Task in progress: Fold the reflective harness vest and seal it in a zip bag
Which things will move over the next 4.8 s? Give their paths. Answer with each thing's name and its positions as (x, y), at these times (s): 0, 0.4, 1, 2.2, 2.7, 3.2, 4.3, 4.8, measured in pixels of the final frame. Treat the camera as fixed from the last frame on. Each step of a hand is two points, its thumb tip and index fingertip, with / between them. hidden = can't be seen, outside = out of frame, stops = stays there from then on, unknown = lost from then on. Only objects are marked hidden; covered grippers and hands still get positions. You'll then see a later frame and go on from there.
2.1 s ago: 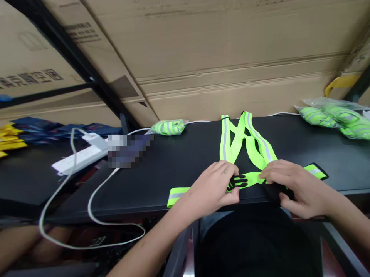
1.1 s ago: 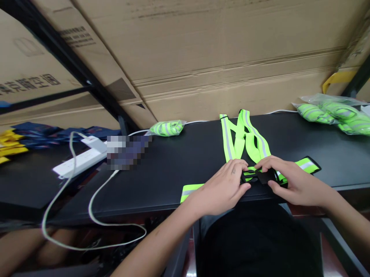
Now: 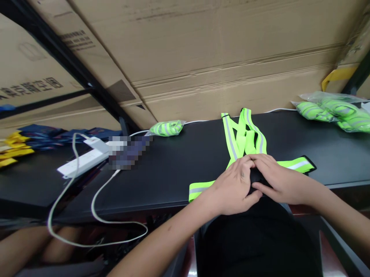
neon green reflective harness vest: (246, 152) (243, 153) (242, 156) (243, 156) (241, 155) (240, 155) (238, 154) (236, 162)
left hand: (261, 191)/(259, 171) (254, 197)/(248, 167) (271, 210)/(270, 178) (271, 201)/(267, 173) (274, 200)/(268, 171) (276, 200)/(269, 170) (246, 186)/(249, 174) (203, 215)/(199, 195)
right hand: (255, 186)/(246, 170) (261, 187)/(254, 158) (290, 159)/(296, 159) (296, 148)/(303, 143) (292, 150)/(303, 140) (308, 141)/(303, 141) (252, 184)/(243, 171) (245, 197)/(244, 175)

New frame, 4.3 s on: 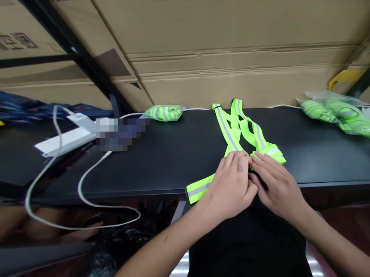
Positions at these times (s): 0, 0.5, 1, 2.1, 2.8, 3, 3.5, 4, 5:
neon green reflective harness vest: (243, 145) (240, 153) (239, 154) (239, 154) (243, 129) (245, 133) (243, 134) (242, 142) (255, 151)
left hand: (249, 178)/(253, 166) (202, 203)/(199, 183) (198, 204)/(196, 189) (200, 188)/(194, 174) (270, 141)/(276, 124) (281, 154)/(282, 148) (269, 156)/(268, 157) (246, 183)/(248, 170) (234, 161)/(241, 159)
right hand: (254, 176)/(246, 162) (246, 188)/(246, 166) (242, 194)/(246, 167) (241, 192)/(244, 165) (241, 189)/(246, 169) (241, 190)/(246, 169) (279, 166)/(270, 155) (262, 186)/(261, 164) (264, 168)/(265, 171)

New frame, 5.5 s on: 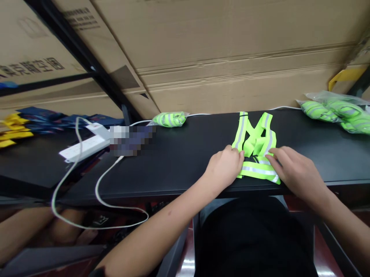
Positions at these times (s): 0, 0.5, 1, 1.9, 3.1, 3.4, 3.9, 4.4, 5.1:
neon green reflective harness vest: (256, 152) (251, 149) (251, 157) (251, 148) (246, 160) (244, 157) (245, 158) (248, 170) (248, 153)
left hand: (240, 153)/(235, 160) (241, 154)/(235, 153) (240, 195)/(245, 185) (240, 150)/(240, 149) (236, 156)/(229, 151) (236, 157)/(232, 152) (240, 163)/(238, 153) (245, 189)/(239, 175) (241, 145)/(235, 148)
right hand: (270, 159)/(269, 155) (265, 183)/(258, 165) (270, 193)/(262, 176) (257, 146)/(265, 145) (249, 150)/(255, 149) (255, 152)/(261, 159) (255, 168)/(252, 152) (261, 187)/(261, 171) (251, 145)/(254, 148)

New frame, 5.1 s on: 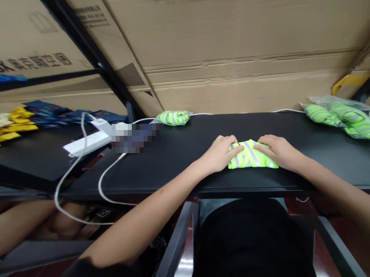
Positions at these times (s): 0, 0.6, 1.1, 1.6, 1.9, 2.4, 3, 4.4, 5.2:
neon green reflective harness vest: (251, 155) (248, 153) (250, 156) (248, 164) (245, 168) (248, 168) (269, 164) (300, 158) (277, 170)
clear zip bag with red seal: (339, 102) (339, 102) (339, 102) (339, 102) (339, 102) (339, 102) (339, 102) (271, 124) (227, 144)
left hand: (244, 146)/(238, 149) (241, 143)/(237, 143) (245, 148)/(245, 148) (243, 162)/(244, 155) (245, 172)/(239, 161) (242, 164)/(243, 168) (261, 165)/(261, 159) (230, 146)/(227, 149) (228, 165)/(230, 132)
right hand: (254, 147)/(257, 149) (256, 145)/(261, 148) (254, 154)/(252, 142) (254, 164)/(242, 152) (255, 165)/(245, 160) (245, 188)/(240, 158) (260, 179)/(256, 154) (288, 171)/(285, 150) (269, 193)/(266, 161)

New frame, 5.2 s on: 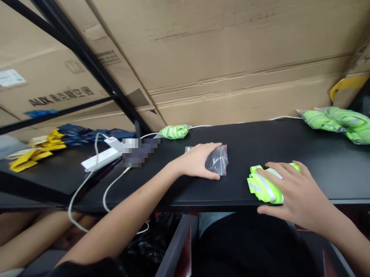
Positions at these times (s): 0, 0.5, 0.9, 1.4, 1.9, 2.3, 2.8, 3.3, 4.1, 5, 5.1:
neon green reflective harness vest: (269, 182) (262, 183) (262, 188) (255, 184) (254, 185) (257, 186) (247, 184) (248, 184) (243, 184) (248, 182) (251, 180)
clear zip bag with red seal: (209, 159) (215, 187) (213, 187) (207, 188) (206, 188) (207, 188) (205, 186) (203, 186) (202, 185) (206, 186) (206, 186)
left hand: (220, 178)/(223, 144) (244, 213)/(239, 166) (241, 215)/(236, 167) (241, 217)/(235, 166) (242, 217)/(235, 167) (242, 216)/(235, 167) (252, 217)/(239, 168) (254, 218)/(240, 167) (251, 212)/(238, 164) (260, 200)/(244, 164) (261, 199)/(243, 165)
right hand: (260, 208)/(258, 172) (251, 197)/(255, 171) (254, 213)/(252, 177) (252, 202)/(239, 169) (252, 206)/(243, 177) (253, 204)/(248, 176) (245, 207)/(241, 175) (244, 175)/(243, 172) (240, 172)/(242, 172) (252, 168)/(245, 160) (253, 168)/(250, 157)

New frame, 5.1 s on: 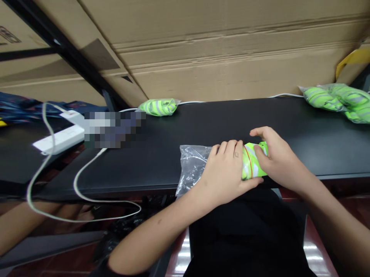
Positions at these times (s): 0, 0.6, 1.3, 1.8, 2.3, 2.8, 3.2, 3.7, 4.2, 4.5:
neon green reflective harness vest: (253, 160) (260, 163) (257, 154) (257, 128) (238, 131) (243, 122) (240, 126) (238, 121) (229, 123) (210, 155)
clear zip bag with red seal: (211, 166) (211, 164) (212, 160) (227, 137) (225, 141) (233, 136) (232, 135) (230, 131) (228, 125) (209, 153)
left hand: (263, 178)/(244, 144) (265, 197)/(250, 143) (243, 169)/(252, 138) (252, 134)/(255, 120) (250, 132)/(244, 129) (251, 135)/(248, 113) (254, 128)/(248, 104) (255, 129)/(247, 118) (247, 105)/(240, 88) (213, 71)/(215, 74)
right hand: (256, 147)/(253, 135) (257, 151)/(268, 151) (244, 136)/(257, 132) (254, 99)/(256, 114) (246, 114)/(245, 114) (240, 107)/(246, 103) (238, 108)/(238, 111) (243, 104)/(238, 102) (234, 90)/(233, 97) (228, 122)/(224, 123)

